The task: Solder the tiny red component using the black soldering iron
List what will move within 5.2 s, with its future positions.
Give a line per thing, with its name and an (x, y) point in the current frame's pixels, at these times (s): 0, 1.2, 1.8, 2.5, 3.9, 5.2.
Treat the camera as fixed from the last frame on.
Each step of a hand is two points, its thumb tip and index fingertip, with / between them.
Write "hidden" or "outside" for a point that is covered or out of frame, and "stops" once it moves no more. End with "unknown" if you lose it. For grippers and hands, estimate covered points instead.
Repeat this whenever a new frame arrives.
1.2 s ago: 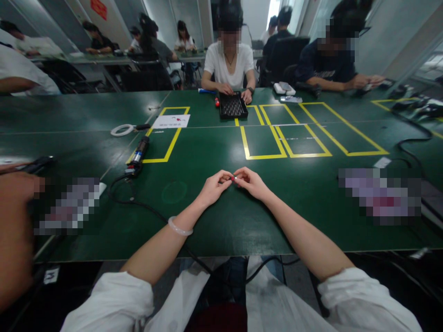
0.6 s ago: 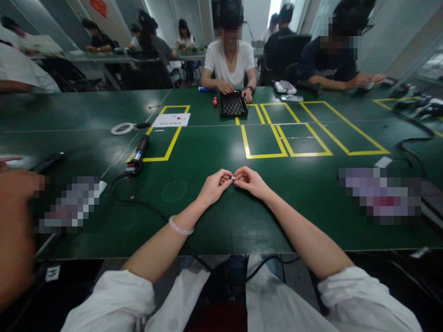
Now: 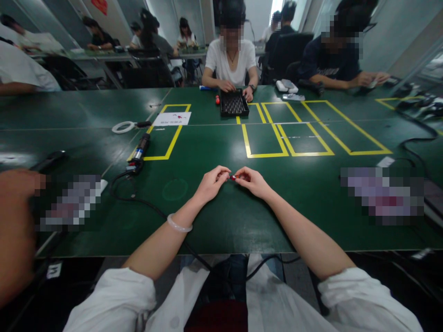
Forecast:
black corded soldering iron with blue label: (141, 149) (158, 155) (229, 162) (233, 165) (229, 164) (150, 153)
tiny red component: (233, 178) (233, 179) (237, 178) (234, 180) (222, 181) hidden
left hand: (228, 174)/(230, 173) (168, 172)/(158, 165) (232, 185)/(228, 167) (230, 188)/(229, 168) (226, 183)/(221, 165) (154, 165)/(143, 159)

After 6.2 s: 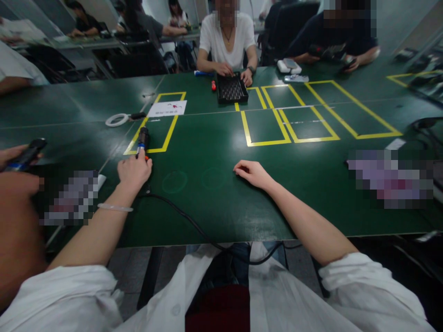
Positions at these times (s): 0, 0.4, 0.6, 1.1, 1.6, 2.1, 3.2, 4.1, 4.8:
tiny red component: (147, 158) (176, 161) (191, 163) (235, 167) (235, 171) (235, 169) stops
left hand: (151, 161)/(141, 151) (143, 156)/(139, 154) (154, 151)/(152, 146) (236, 170)/(238, 156) (238, 179)/(236, 157) (235, 174)/(232, 168) (232, 172)/(231, 168) (232, 172)/(231, 170) (199, 154)/(198, 148)
right hand: (236, 171)/(235, 173) (236, 171)/(235, 173) (236, 171)/(234, 173) (236, 168)/(234, 169) stops

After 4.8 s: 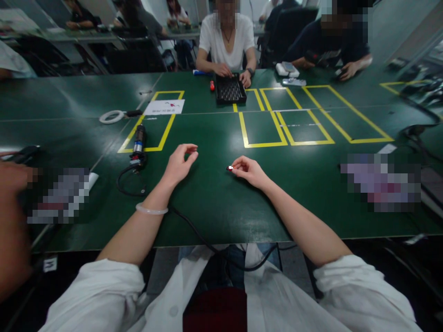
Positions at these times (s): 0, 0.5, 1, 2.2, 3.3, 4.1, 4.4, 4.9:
black corded soldering iron with blue label: (138, 143) (138, 143) (161, 144) (225, 153) (226, 153) (181, 144) (145, 141) (134, 140)
left hand: (196, 154)/(195, 148) (149, 163)/(138, 156) (175, 166)/(167, 156) (225, 180)/(223, 158) (228, 172)/(222, 155) (184, 162)/(175, 149) (154, 156)/(140, 149) (139, 156)/(128, 152)

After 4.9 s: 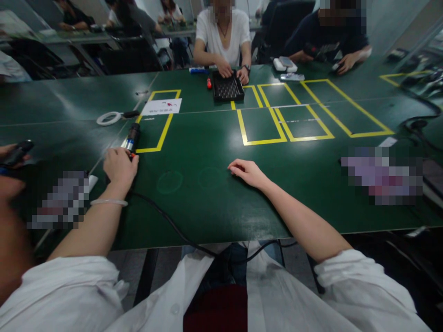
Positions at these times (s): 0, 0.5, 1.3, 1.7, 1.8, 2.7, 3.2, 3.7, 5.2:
left hand: (137, 157)/(125, 153) (140, 158)/(130, 153) (124, 153)/(121, 155) (188, 143)/(191, 142) (213, 151)/(216, 147) (231, 170)/(228, 168) stops

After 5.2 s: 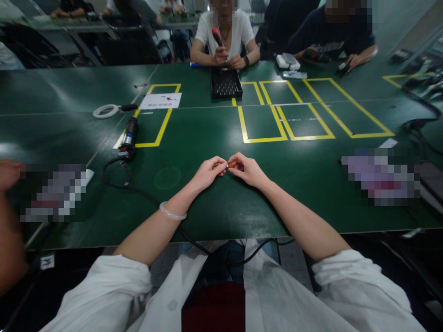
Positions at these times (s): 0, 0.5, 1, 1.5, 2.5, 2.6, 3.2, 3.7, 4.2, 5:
black corded soldering iron with blue label: (129, 135) (129, 135) (129, 135) (157, 137) (220, 149) (219, 149) (222, 148) (221, 146) (183, 142) (125, 136)
tiny red component: (228, 166) (227, 166) (228, 167) (227, 167) (228, 167) (226, 167) (226, 167) (223, 166) (183, 161) (123, 153)
left hand: (229, 165)/(227, 167) (195, 146)/(195, 143) (140, 153)/(126, 148) (170, 156)/(160, 146) (227, 174)/(221, 153) (226, 174)/(221, 153) (227, 173)/(221, 153) (224, 167)/(217, 150) (186, 160)/(177, 147) (129, 151)/(118, 149)

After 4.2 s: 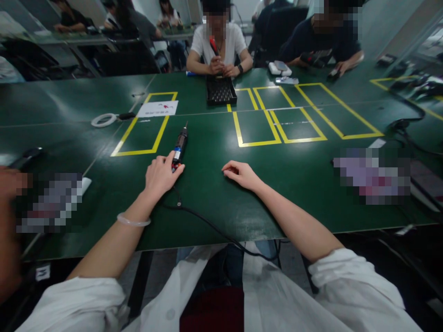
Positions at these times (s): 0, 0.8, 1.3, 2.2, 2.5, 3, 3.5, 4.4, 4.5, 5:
black corded soldering iron with blue label: (179, 148) (122, 144) stops
tiny red component: (180, 166) (121, 160) hidden hidden (223, 171) stops
left hand: (183, 165)/(174, 153) (127, 159)/(117, 157) (171, 153)/(171, 151) (223, 171)/(226, 164) (224, 175)/(223, 169) (223, 172)/(221, 173) (223, 171)/(221, 175) (215, 170)/(216, 163) (196, 161)/(196, 155) (132, 165)/(120, 155)

